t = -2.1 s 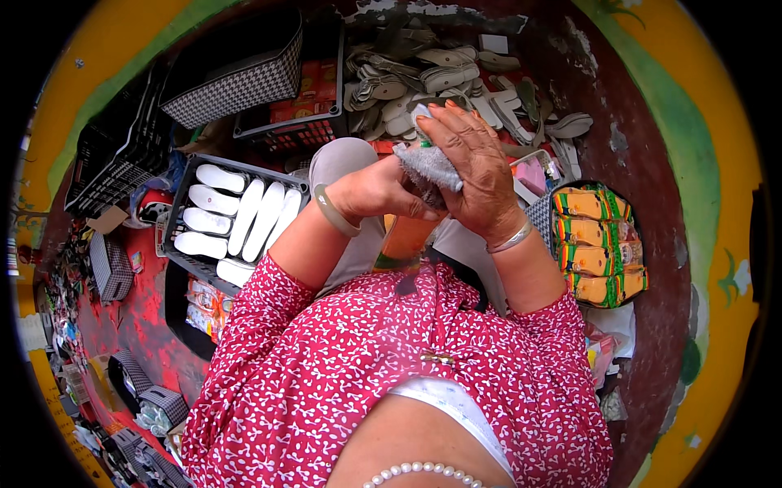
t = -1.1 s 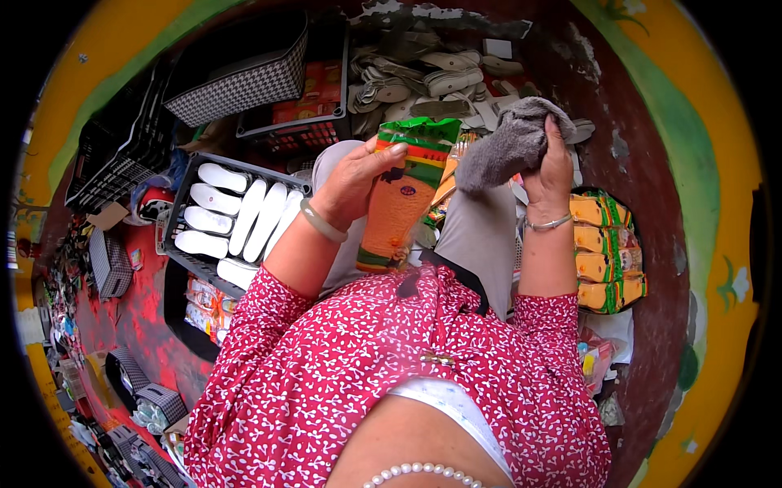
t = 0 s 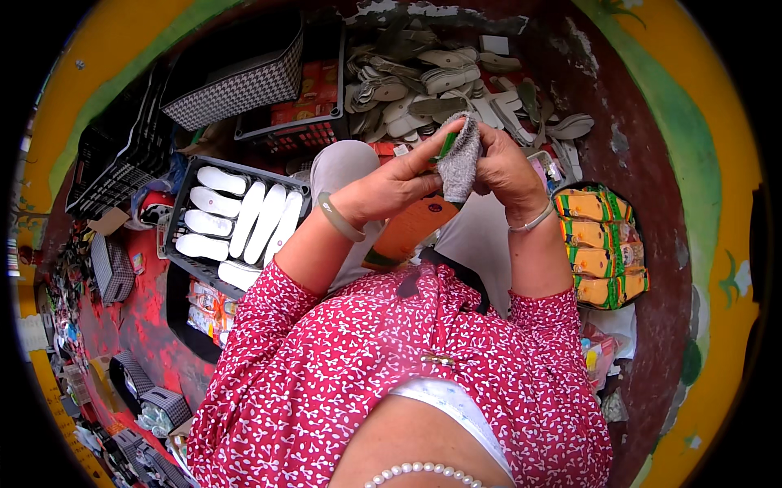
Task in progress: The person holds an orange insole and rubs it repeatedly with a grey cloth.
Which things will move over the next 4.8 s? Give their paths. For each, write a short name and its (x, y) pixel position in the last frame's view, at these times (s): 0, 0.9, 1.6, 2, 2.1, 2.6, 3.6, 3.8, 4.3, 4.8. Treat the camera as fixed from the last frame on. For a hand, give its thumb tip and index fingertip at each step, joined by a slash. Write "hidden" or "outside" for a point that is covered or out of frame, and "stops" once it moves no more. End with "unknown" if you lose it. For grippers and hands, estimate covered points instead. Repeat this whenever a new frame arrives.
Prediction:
orange insole in green-trimmed packet: (422, 213) (423, 218) (422, 218) (421, 217) (421, 218) (359, 178) (427, 198) (427, 196) (395, 192) (389, 213)
grey cloth: (459, 159) (455, 160) (465, 152) (474, 146) (474, 145) (552, 160) (481, 147) (485, 140) (533, 145) (494, 183)
left hand: (447, 182)/(459, 123) (446, 201)/(455, 172) (442, 205)/(446, 189) (438, 206)/(440, 191) (436, 206)/(439, 192) (361, 160)/(371, 152) (437, 187)/(444, 174) (438, 187)/(445, 174) (404, 181)/(409, 174) (398, 207)/(403, 203)
right hand: (453, 163)/(441, 132) (453, 158)/(453, 145) (472, 147)/(475, 140) (478, 140)/(471, 133) (477, 139)/(470, 133) (585, 142)/(561, 128) (480, 143)/(477, 133) (486, 138)/(485, 130) (566, 127)/(548, 119) (474, 165)/(448, 150)

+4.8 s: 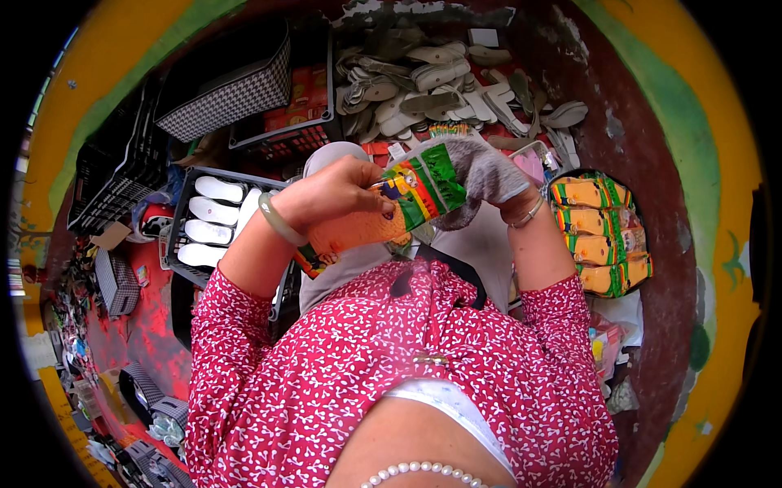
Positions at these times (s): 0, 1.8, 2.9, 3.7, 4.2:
orange insole in green-trimmed packet: (379, 213) (388, 225) (391, 222) (351, 185) (403, 193)
grey cloth: (483, 177) (440, 182) (451, 167) (504, 172) (453, 160)
left hand: (388, 207)/(392, 203) (412, 214)/(409, 208) (413, 216)/(415, 207) (350, 164)/(357, 162) (418, 178)/(417, 175)
right hand: (461, 160)/(435, 146) (441, 165)/(435, 161) (453, 146)/(444, 152) (529, 145)/(504, 139) (459, 144)/(454, 134)

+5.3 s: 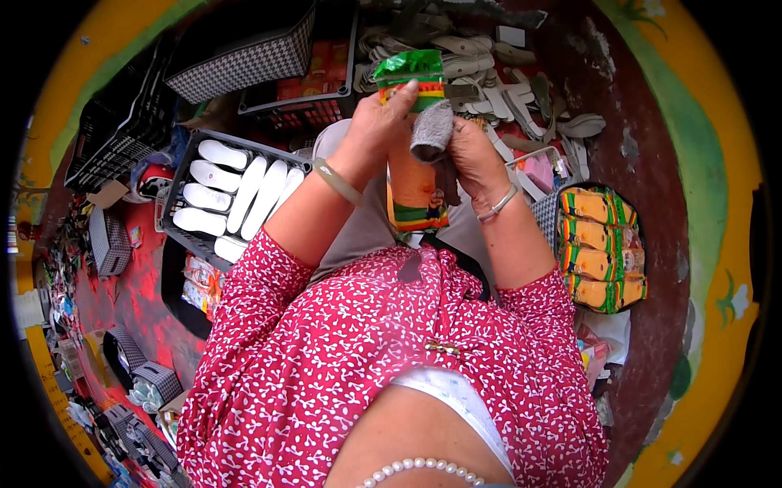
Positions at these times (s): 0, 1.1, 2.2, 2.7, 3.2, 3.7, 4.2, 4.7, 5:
orange insole in green-trimmed packet: (409, 152) (423, 115) (336, 83) (408, 92) (395, 115) (394, 114) (353, 101) (420, 98) (438, 183)
grey cloth: (433, 132) (438, 178) (479, 200) (418, 186) (430, 198) (444, 210) (509, 160) (410, 172) (428, 136)
left hand: (413, 85)/(430, 92) (428, 128)/(440, 132) (336, 85)/(353, 79) (412, 115)/(426, 113) (401, 106)/(414, 104) (402, 109)/(417, 106) (325, 83)/(363, 74) (384, 106)/(428, 103) (423, 139)/(461, 141)
right hand: (436, 116)/(419, 114) (437, 165)/(426, 160) (501, 170)/(487, 167) (426, 163)/(414, 161) (427, 167)/(415, 170) (440, 192)/(427, 198) (560, 141)/(527, 126) (407, 177)/(404, 130) (439, 119)/(450, 76)

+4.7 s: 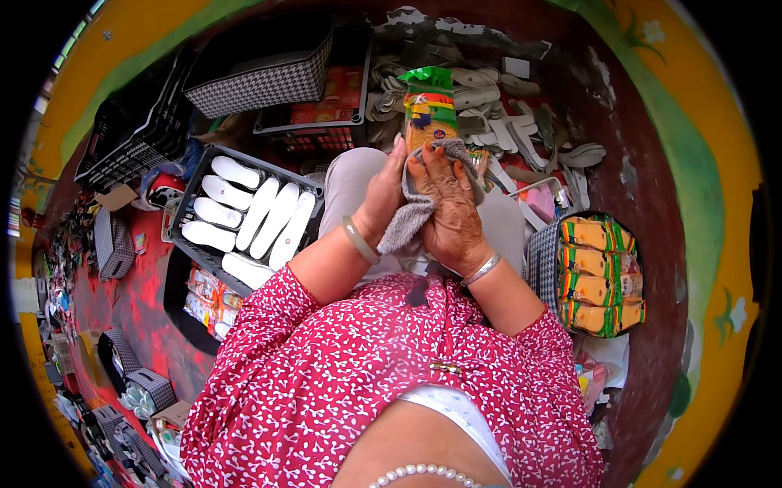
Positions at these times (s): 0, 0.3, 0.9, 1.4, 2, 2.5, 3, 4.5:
orange insole in green-trimmed packet: (430, 132) (444, 213) (436, 175) (385, 139) (388, 140) (426, 150) (415, 145) (393, 134)
grey cloth: (419, 201) (437, 168) (420, 186) (401, 220) (478, 194) (431, 199) (441, 195) (416, 212)
left hand: (397, 138)/(437, 136) (432, 171)/(467, 173) (404, 155)/(446, 163) (352, 119)/(388, 109) (378, 133)/(398, 116) (420, 148)/(435, 137) (401, 138)/(415, 128) (384, 127)/(398, 120)
right hand: (416, 206)/(415, 162) (448, 153)/(459, 111) (432, 175)/(439, 129) (411, 237)/(387, 203) (508, 173)/(479, 162) (439, 184)/(431, 183) (455, 183)/(445, 184) (423, 193)/(409, 195)

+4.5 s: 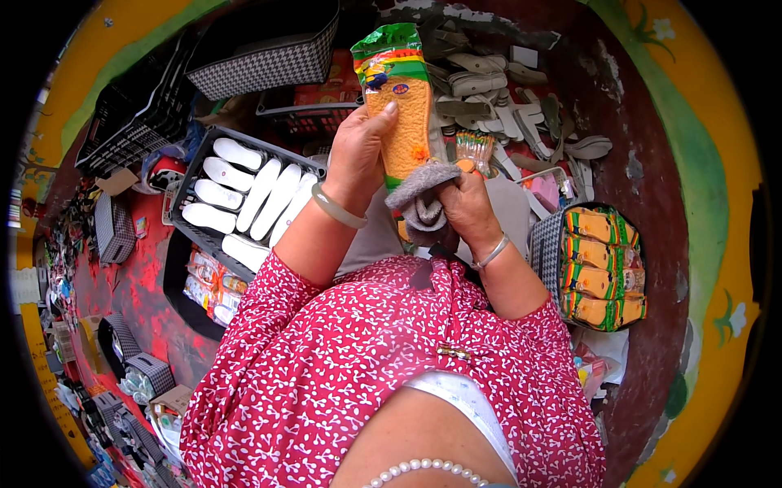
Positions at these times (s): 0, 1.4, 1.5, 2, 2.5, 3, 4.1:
orange insole in green-trimmed packet: (401, 112) (430, 151) (424, 130) (430, 147) (450, 169) (427, 191) (424, 216)
grey cloth: (423, 193) (465, 210) (484, 200) (540, 158) (517, 169) (465, 177) (463, 156)
left hand: (392, 106)/(407, 98) (405, 158)/(415, 144) (410, 149)/(409, 132) (419, 142)/(431, 128) (434, 178)/(443, 154) (450, 145)/(453, 144) (457, 172)/(465, 158)
right hand: (430, 174)/(416, 176) (492, 162)/(479, 160) (519, 158)/(497, 160) (592, 148)/(561, 127) (535, 141)/(515, 119) (474, 164)/(476, 126) (463, 161)/(464, 134)

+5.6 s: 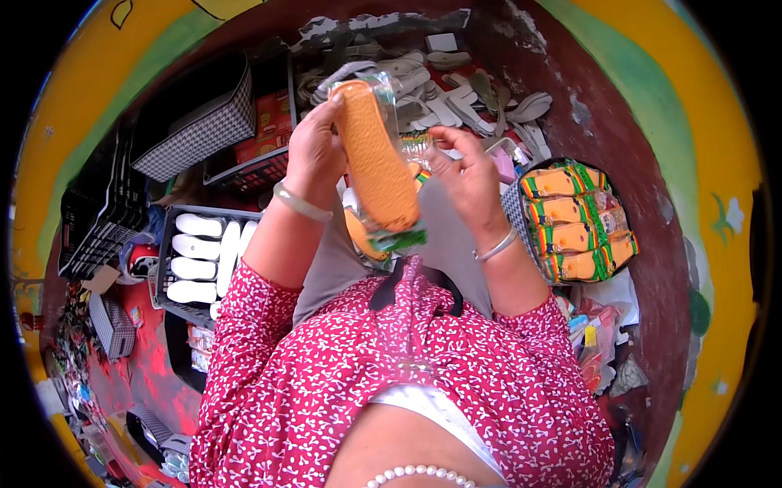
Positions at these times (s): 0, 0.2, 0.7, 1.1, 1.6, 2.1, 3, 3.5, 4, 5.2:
orange insole in green-trimmed packet: (375, 161) (379, 130) (558, 127) (620, 239) (611, 234) (616, 234) (615, 237) (615, 238) (609, 241) (609, 241)
grey cloth: (342, 77) (337, 69) (354, 115) (317, 147) (323, 154) (329, 158) (349, 154) (337, 155) (400, 104) (413, 179)
left hand: (335, 99)/(355, 93) (317, 90)/(329, 83) (300, 114)/(311, 108) (272, 155)/(282, 150) (281, 164)/(287, 160) (285, 166)/(292, 163) (303, 163)/(312, 160) (291, 166)/(301, 161) (339, 112)/(362, 106) (351, 219)/(347, 223)
right hand: (430, 150)/(434, 124) (387, 191)/(396, 149) (559, 166)/(560, 158) (623, 245)/(621, 244) (609, 236)/(610, 240) (619, 226)/(631, 227) unknown

